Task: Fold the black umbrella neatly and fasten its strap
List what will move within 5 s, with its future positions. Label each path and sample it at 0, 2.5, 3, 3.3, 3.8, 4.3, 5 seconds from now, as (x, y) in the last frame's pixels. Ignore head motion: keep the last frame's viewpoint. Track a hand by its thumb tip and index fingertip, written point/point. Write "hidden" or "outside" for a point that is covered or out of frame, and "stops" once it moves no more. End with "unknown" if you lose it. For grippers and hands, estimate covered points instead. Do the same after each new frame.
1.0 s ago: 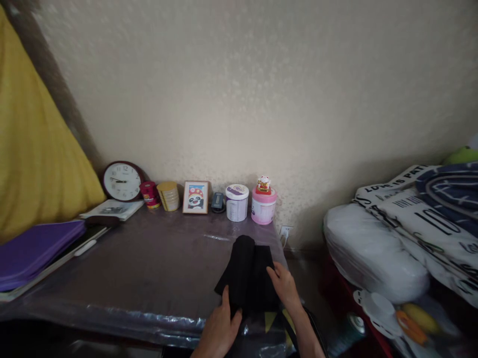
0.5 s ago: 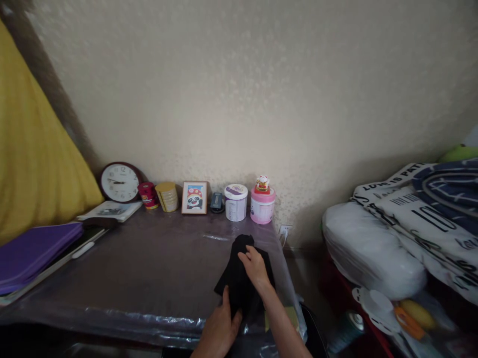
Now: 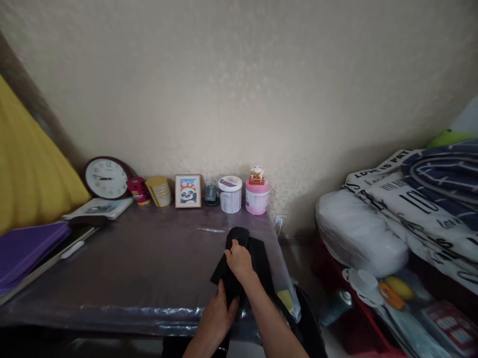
black folding umbrella: (236, 272) hidden hidden (244, 273) (247, 271) (246, 269) (241, 278)

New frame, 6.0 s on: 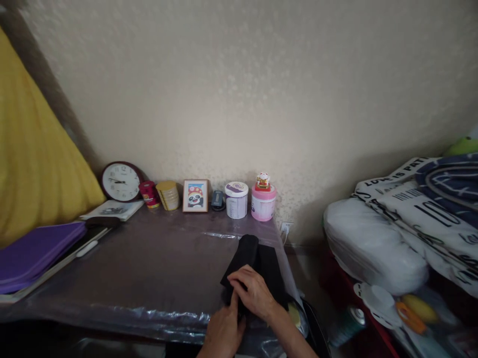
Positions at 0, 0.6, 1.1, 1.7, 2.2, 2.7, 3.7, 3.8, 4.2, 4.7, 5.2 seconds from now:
black folding umbrella: (248, 263) (244, 277) (249, 276) (249, 274) (243, 274) (241, 280) (245, 261) (245, 260) (245, 254) (246, 272) (244, 272)
left hand: (239, 316)/(236, 290) (238, 315)/(229, 282) (239, 313)/(228, 285) (239, 311)/(228, 284) (239, 310)/(227, 284) (239, 311)/(227, 286) (239, 310)/(228, 285) (239, 309)/(229, 284) (238, 309)/(228, 283) (238, 308)/(227, 282) (238, 306)/(226, 282)
right hand: (234, 279)/(227, 279) (241, 245)/(236, 245) (279, 252)/(277, 249) (270, 274)/(271, 267) (247, 262)/(250, 252) (237, 265)/(240, 253) (230, 270)/(224, 270) (229, 271)/(223, 270) (236, 271)/(228, 272) (259, 236)/(256, 233) (270, 258)/(267, 258)

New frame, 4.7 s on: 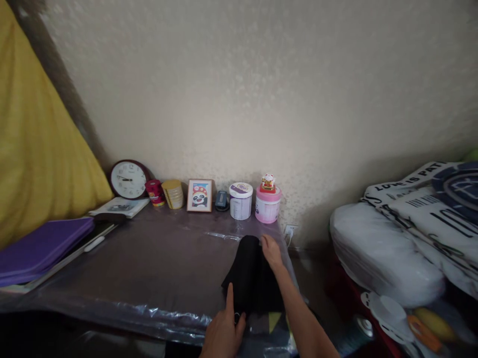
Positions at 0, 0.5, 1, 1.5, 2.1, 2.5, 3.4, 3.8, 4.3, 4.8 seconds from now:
black folding umbrella: (249, 275) (247, 275) (244, 275) (241, 285) (245, 274) (243, 266) (245, 275) (242, 272) (248, 271) (246, 282)
left hand: (239, 312)/(229, 285) (240, 310)/(228, 284) (237, 308)/(226, 284) (238, 310)/(226, 285) (237, 312)/(224, 285) (237, 312)/(228, 286) (237, 315)/(227, 283) (236, 316)/(233, 283) (235, 315)/(238, 280) (248, 323)/(236, 288)
right hand: (263, 239)/(259, 236) (274, 263)/(270, 262) (256, 262)/(255, 255) (237, 263)/(240, 251) (231, 268)/(232, 263) (237, 284)/(228, 282) (254, 245)/(258, 238) (244, 253)/(254, 251) (238, 259)/(256, 250) (243, 260)/(258, 253)

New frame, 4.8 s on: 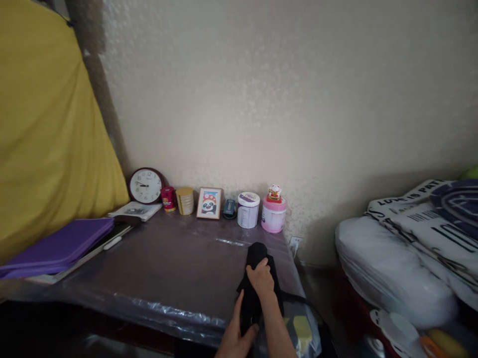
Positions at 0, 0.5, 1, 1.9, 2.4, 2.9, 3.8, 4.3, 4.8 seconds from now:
black folding umbrella: (254, 286) (261, 287) (263, 286) (265, 285) (266, 288) (264, 290) (263, 292) (263, 295) (262, 296)
left hand: (258, 323)/(245, 292) (266, 332)/(265, 344) (278, 352)/outside (280, 350)/outside (280, 352)/outside (270, 348)/(266, 329) (274, 351)/(270, 329) (272, 354)/(270, 325) (270, 349)/(260, 317)
right hand: (251, 265)/(265, 260) (268, 267)/(267, 265) (270, 269)/(269, 261) (272, 272)/(273, 262) (273, 275)/(265, 268) (267, 274)/(268, 266) (265, 276)/(264, 269) (266, 278)/(262, 273) (264, 277)/(264, 270)

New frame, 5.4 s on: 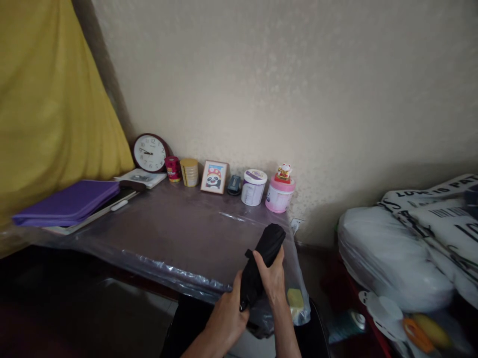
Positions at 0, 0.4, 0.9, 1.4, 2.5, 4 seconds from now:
black folding umbrella: (261, 264) (253, 266) (253, 265) (253, 267) (249, 268) (251, 264)
left hand: (243, 308)/(242, 271) (234, 300)/(237, 262) (229, 296)/(242, 265) (228, 298)/(241, 267) (231, 310)/(236, 268) (232, 293)/(232, 263)
right hand: (257, 253)/(279, 241) (253, 255)/(252, 249) (259, 257)/(257, 262) (253, 254)/(251, 262) (251, 256)/(245, 250) (284, 257)/(281, 260)

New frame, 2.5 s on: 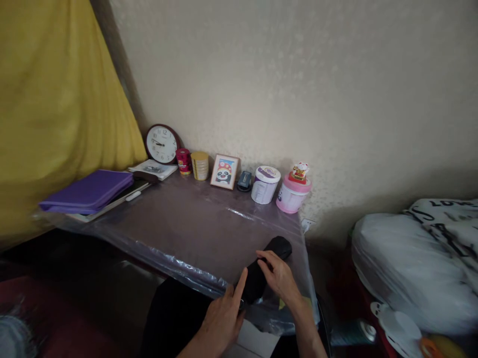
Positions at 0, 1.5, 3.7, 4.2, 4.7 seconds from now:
black folding umbrella: (258, 272) (260, 268) hidden hidden (264, 256)
left hand: (239, 313)/(245, 272) (241, 296)/(242, 265) unknown
right hand: (262, 261)/(255, 254) (297, 265)/(292, 267) unknown

